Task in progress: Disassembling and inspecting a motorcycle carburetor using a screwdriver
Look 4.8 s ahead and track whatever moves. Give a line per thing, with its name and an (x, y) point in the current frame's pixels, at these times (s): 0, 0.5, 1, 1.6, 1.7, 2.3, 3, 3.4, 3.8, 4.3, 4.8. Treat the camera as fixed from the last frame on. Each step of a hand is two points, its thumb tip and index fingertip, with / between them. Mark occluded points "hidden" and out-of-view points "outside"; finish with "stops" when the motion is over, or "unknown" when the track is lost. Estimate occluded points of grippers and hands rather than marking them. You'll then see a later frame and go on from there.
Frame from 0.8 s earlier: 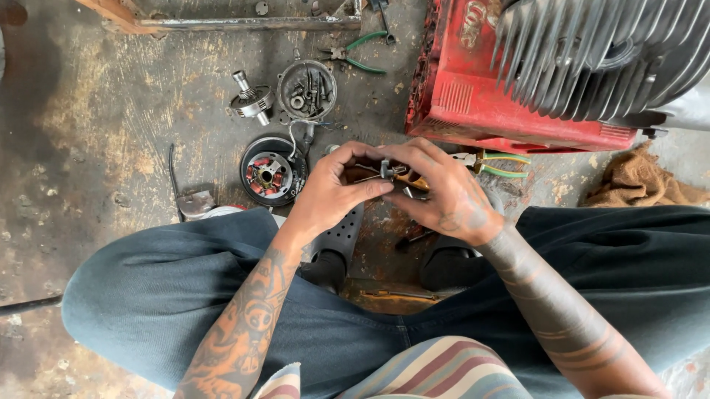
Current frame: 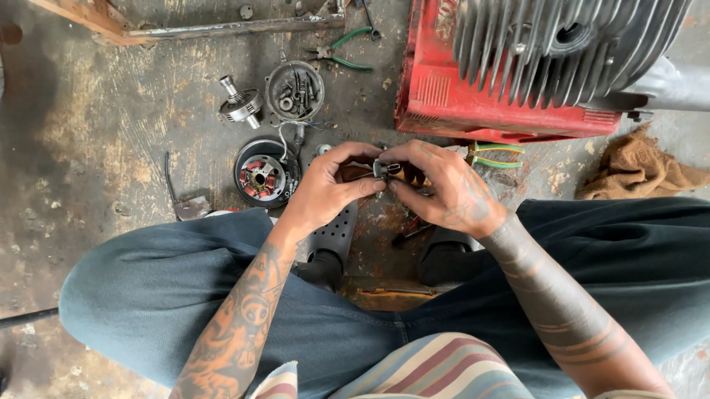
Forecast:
small metal carburetor part with needle: (382, 168) (381, 166) (384, 167) (384, 167) (383, 167) (385, 165) (391, 169) (390, 168) (401, 168) (434, 166) (440, 173)
left hand: (382, 188)/(376, 154) (383, 187)/(378, 151) (385, 187)/(380, 152) (387, 186)/(382, 150) (388, 186)/(382, 151) (388, 186)/(382, 151) (392, 188)/(380, 146) (390, 185)/(379, 153) (348, 144)/(362, 137) (328, 149)/(326, 137) (323, 143)/(319, 132)
right hand: (394, 183)/(382, 155) (398, 172)/(395, 158) (403, 169)/(400, 154) (406, 170)/(402, 157) (405, 170)/(401, 158) (404, 169)/(400, 157) (394, 189)/(383, 152) (392, 178)/(386, 153) (397, 179)/(395, 150) (428, 182)/(423, 150) (439, 190)/(432, 156)

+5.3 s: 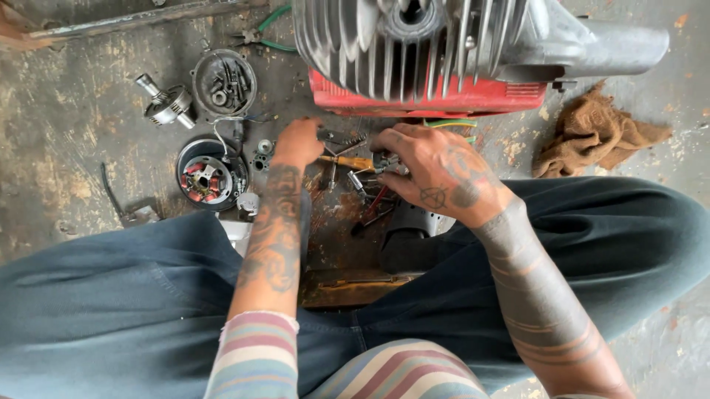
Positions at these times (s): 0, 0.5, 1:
left hand: (322, 145)/(318, 131) (330, 153)/(332, 135) (326, 141)/(319, 129)

